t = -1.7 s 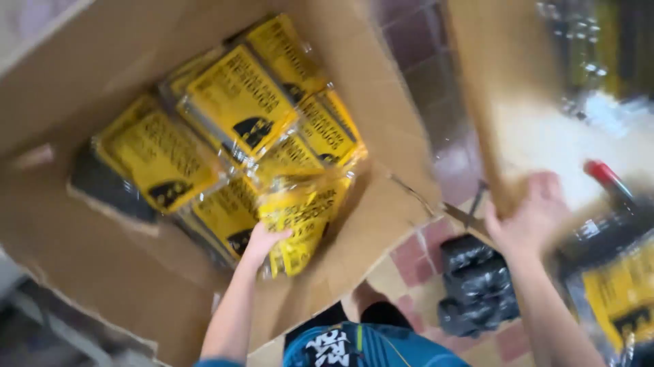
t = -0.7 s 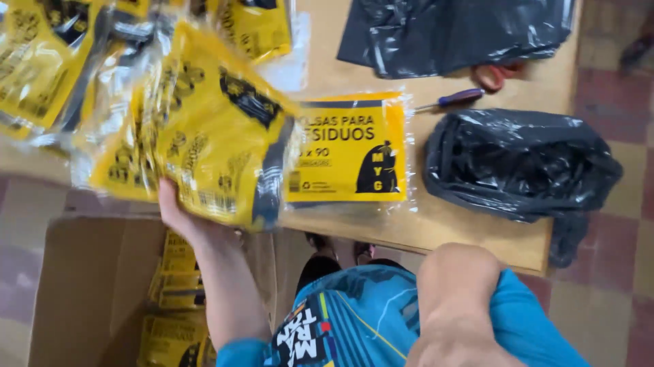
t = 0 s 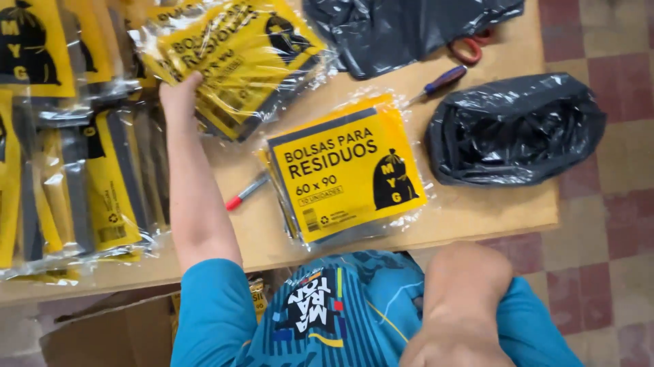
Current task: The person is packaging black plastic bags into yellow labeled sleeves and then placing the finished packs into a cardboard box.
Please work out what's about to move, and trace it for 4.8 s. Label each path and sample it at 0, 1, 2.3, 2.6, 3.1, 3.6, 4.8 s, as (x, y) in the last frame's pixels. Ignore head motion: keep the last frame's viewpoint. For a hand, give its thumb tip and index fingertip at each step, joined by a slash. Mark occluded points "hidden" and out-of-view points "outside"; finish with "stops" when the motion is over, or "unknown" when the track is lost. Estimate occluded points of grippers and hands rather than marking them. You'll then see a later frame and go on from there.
bunch of yellow trash bag packs: (237, 63) (230, 75) (246, 104) stops
yellow trash bag pack: hidden (224, 72) (293, 35) (271, 123) (347, 183) stops
yellow trash bag pack: hidden hidden (236, 92) (236, 92) (236, 92) (236, 92) (253, 96)
left hand: (200, 71)/(178, 75) (201, 99)/(196, 106) (255, 85)/(257, 77) (207, 118)/(193, 101) (313, 202)/(314, 191) (294, 202)/(268, 177) (232, 55)/(238, 58)
right hand: (391, 271)/(383, 269) (261, 93)/(245, 71) (317, 34)/(324, 18) (371, 48)/(369, 46) (418, 113)/(413, 122) (413, 141)/(418, 152) (379, 142)/(380, 132)

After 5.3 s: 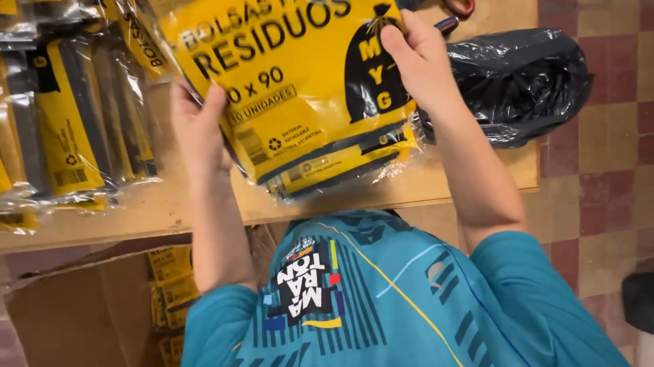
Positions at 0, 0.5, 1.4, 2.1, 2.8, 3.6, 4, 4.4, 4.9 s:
stack of yellow trash bag packs: (342, 168) (342, 168) (410, 153) (249, 176) (188, 184) (181, 177) (206, 179) (225, 190) (400, 146)
yellow trash bag pack: (296, 76) (323, 111) (327, 124) (337, 121) (321, 128) (326, 122) (331, 118) (331, 124) (327, 148)
left hand: (222, 86)/(206, 76) (285, 132)/(246, 124) (301, 147)/(279, 140) (361, 206)/(361, 210) (246, 160)/(251, 164) (253, 144)/(246, 125) (291, 169)/(252, 145) (270, 128)/(268, 141) (309, 160)/(280, 157)
right hand: (385, 31)/(375, 35) (385, 99)/(402, 89) (382, 116)/(386, 105) (316, 73)/(322, 59) (380, 108)/(401, 88) (367, 123)/(383, 115) (371, 120)/(384, 115) (367, 123)/(373, 125) (358, 144)/(357, 144)

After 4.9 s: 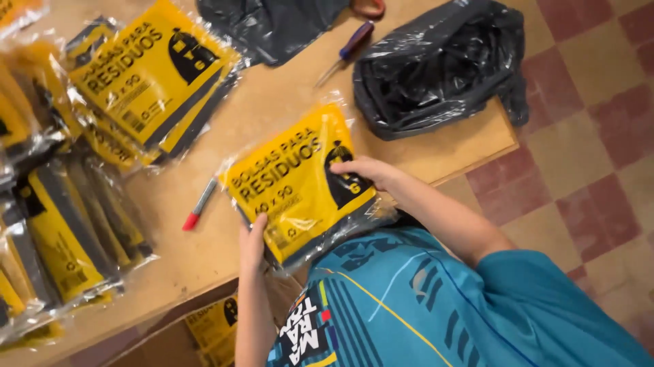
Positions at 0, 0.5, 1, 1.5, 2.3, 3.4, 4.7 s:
stack of yellow trash bag packs: (298, 186) (370, 131) (436, 52) (431, 73) (381, 149) (405, 147) (356, 150)
yellow trash bag pack: (298, 183) (380, 127) (444, 46) (434, 68) (384, 151) hidden hidden
open black plastic bag: (439, 69) (439, 69) (439, 69) (414, 159) (341, 218) (339, 132) (300, 173)
left hand: (279, 203)/(258, 207) (344, 175)/(316, 170) (425, 69)/(388, 72) (410, 181)/(405, 177) (289, 170)/(291, 169) (358, 221)/(347, 218) (381, 214)/(376, 205)
right hand: (325, 171)/(329, 168) (431, 134)/(410, 104) (470, 38)/(461, 35) (461, 63)/(454, 54) (413, 147)/(404, 129) (381, 142)/(378, 126) (405, 177)/(377, 149)

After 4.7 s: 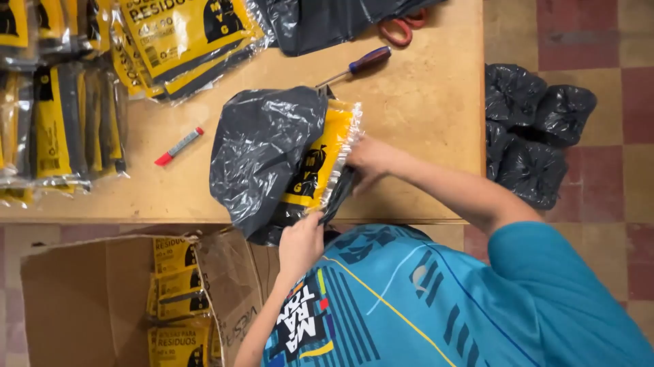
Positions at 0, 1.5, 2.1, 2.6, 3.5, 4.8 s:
stack of yellow trash bag packs: (325, 158) (328, 135) (370, 87) (337, 109) stops
open black plastic bag: (271, 158) (334, 129) (396, 90) (381, 101) stops
yellow trash bag pack: (189, 31) (189, 31) (189, 31) (189, 31) (177, 30) (210, 168)
left hand: (322, 225)/(321, 215) (266, 173)/(236, 145) (279, 125)/(274, 130) (235, 161)/(234, 162) (176, 79)/(176, 82) (181, 168)/(176, 158)
right hand: (354, 201)/(340, 165) (411, 142)/(427, 118) (470, 98)/(504, 80) (358, 129)/(355, 126) (220, 107)/(212, 81) (253, 160)/(262, 163)

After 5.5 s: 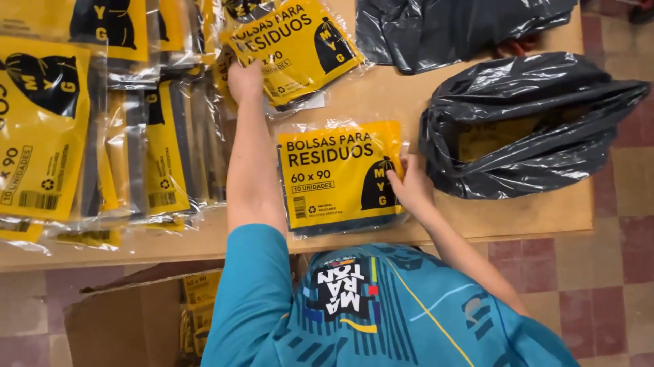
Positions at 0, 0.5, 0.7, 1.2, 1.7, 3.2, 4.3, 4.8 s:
yellow trash bag pack: (342, 175) (344, 221) (344, 221) (344, 221) (344, 221) (344, 221) hidden hidden
yellow trash bag pack: (296, 49) (357, 110) (347, 149) (343, 166) (343, 167) (370, 182) (352, 176) (356, 172)
left hand: (256, 63)/(254, 66) (306, 153)/(299, 141) (285, 168)/(285, 160) (272, 183)/(267, 165) (290, 183)/(272, 189) (332, 205)/(329, 201) (308, 182)/(290, 186) (312, 174)/(292, 164)
right hand: (390, 171)/(400, 161) (398, 118)/(399, 95) (420, 147)/(415, 166) (396, 176)/(394, 177) (395, 172)/(397, 158) (401, 181)/(406, 161) (389, 175)/(403, 156) (398, 170)/(411, 140)

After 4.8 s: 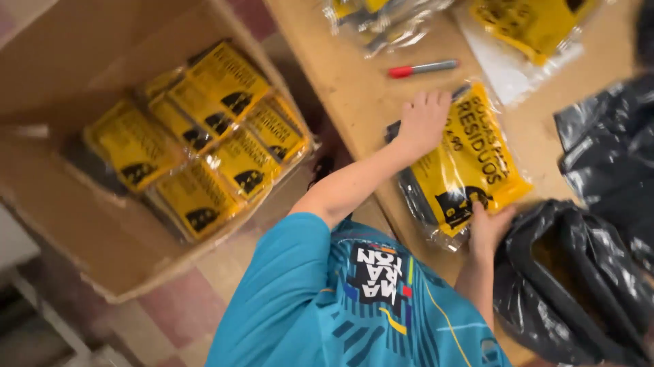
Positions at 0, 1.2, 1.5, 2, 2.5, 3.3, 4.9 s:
yellow trash bag pack: (465, 163) hidden hidden hidden hidden (450, 148) (450, 148)
thick bundle of yellow trash bag packs: (194, 199) (194, 199) (195, 195) (193, 192) (186, 196) (141, 89) hidden
left hand: (433, 123)/(442, 98) (167, 207)/(157, 222) (159, 193)/(150, 211) (172, 176)/(174, 183) (183, 191)/(175, 198) (137, 164)/(113, 126) (269, 173)/(269, 166)
right hand: (472, 202)/(509, 200) (202, 193)/(213, 180) (193, 187)/(212, 177) (190, 180)/(202, 179) (177, 185)/(200, 179) (150, 149)/(193, 103) unknown

